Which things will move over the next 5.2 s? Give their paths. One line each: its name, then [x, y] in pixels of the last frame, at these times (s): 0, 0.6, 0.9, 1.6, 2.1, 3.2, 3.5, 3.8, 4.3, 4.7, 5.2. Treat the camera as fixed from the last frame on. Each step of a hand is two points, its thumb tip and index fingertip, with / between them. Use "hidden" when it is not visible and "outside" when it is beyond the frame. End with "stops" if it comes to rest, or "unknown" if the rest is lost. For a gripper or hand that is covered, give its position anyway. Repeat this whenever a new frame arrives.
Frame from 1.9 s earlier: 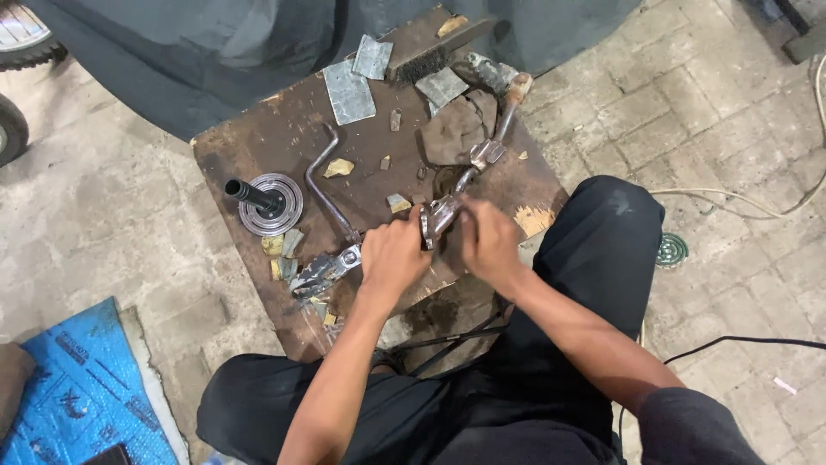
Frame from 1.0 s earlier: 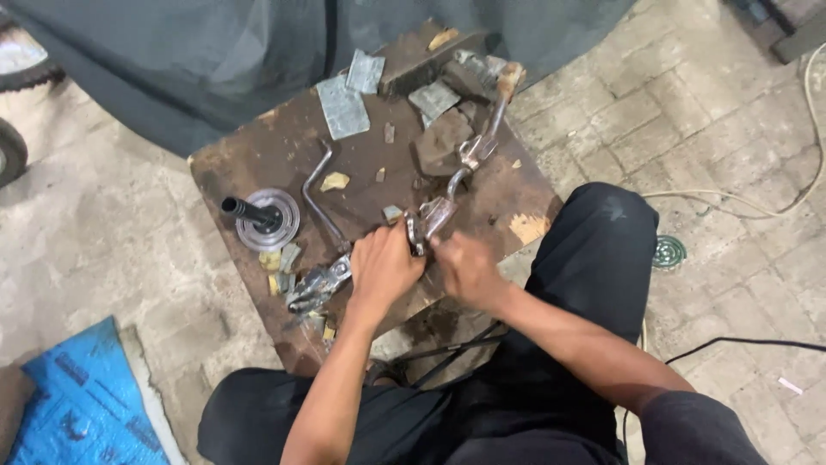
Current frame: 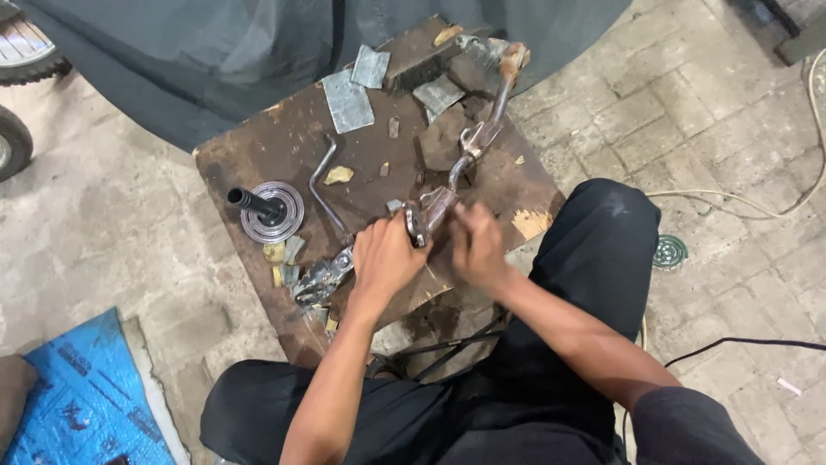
metal motorcycle footrest bar: [435, 207] [432, 200] [433, 200] [439, 213] [442, 222] stops
left hand: [429, 240]/[409, 231] [421, 244]/[404, 232] [421, 244]/[403, 232] [427, 248]/[410, 232] [426, 259]/[416, 221] stops
right hand: [452, 222]/[452, 211] [433, 239]/[434, 235] [442, 225]/[442, 227] [457, 217]/[455, 209] [458, 226]/[459, 214] [458, 227]/[458, 225] [460, 229]/[457, 227] [449, 241]/[445, 235] [459, 236]/[456, 231] [464, 222]/[463, 221] [466, 224]/[461, 218]

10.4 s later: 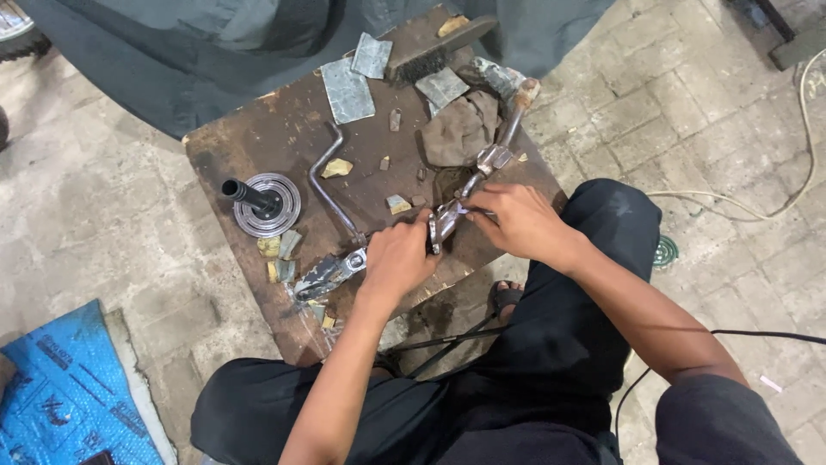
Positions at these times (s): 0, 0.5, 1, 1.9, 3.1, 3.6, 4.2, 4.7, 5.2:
thin flat metal blade: [478, 211] [481, 208] [479, 207] [477, 208] [473, 216] [470, 218] [466, 218] stops
right hand: [475, 211]/[471, 211] [478, 209]/[473, 211] [476, 207]/[469, 208] [475, 209]/[468, 211] [474, 215]/[468, 214] [473, 221]/[468, 217] [470, 224]/[466, 218] [472, 222]/[464, 219] [465, 227]/[459, 221]

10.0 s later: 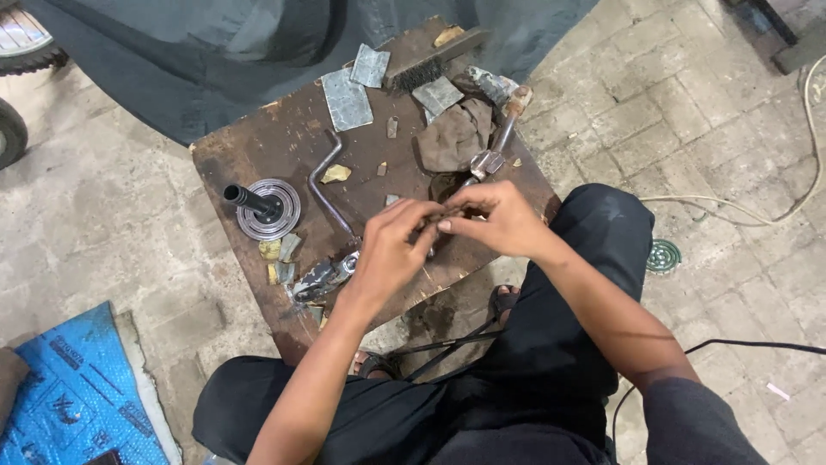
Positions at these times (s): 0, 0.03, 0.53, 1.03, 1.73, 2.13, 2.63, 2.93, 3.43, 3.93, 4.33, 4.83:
small dark folded sandpaper piece: [441, 216] [442, 215] [454, 218] [457, 218] [461, 219] [442, 241] hidden hidden hidden [466, 216] stops
left hand: [437, 227]/[447, 209] [435, 227]/[446, 209] [444, 260]/[432, 198] [414, 253]/[425, 208] [414, 248]/[420, 221] [414, 246]/[418, 219] [411, 246]/[417, 215] [414, 250]/[417, 216] [415, 251]/[418, 216] [416, 251]/[419, 218] [420, 258]/[420, 217] [414, 250]/[418, 215]
right hand: [446, 229]/[443, 216] [444, 230]/[442, 219] [456, 221]/[457, 218] [451, 235]/[449, 234] [460, 221]/[458, 221] [443, 239]/[441, 240] [448, 235]/[445, 238] [458, 225]/[456, 228] [465, 218]/[463, 226] [465, 218]/[463, 222] [459, 233]/[455, 237] [463, 224]/[463, 235]

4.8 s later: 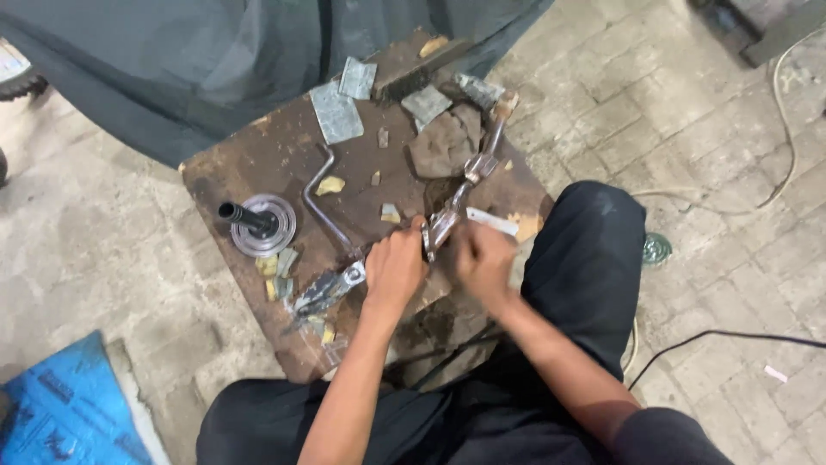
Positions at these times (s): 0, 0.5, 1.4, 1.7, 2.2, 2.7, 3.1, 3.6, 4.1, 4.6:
small dark folded sandpaper piece: [461, 218] [460, 217] [463, 223] [464, 225] [456, 229] [444, 205] [447, 214] [443, 215] hidden hidden
right hand: [460, 228]/[460, 239] [464, 221]/[463, 224] [460, 220]/[457, 219] [472, 228]/[468, 226] [461, 236]/[457, 227] [453, 206]/[444, 204] [454, 221]/[449, 217] [453, 220]/[453, 218] [458, 200]/[456, 204] [445, 201]/[453, 205]

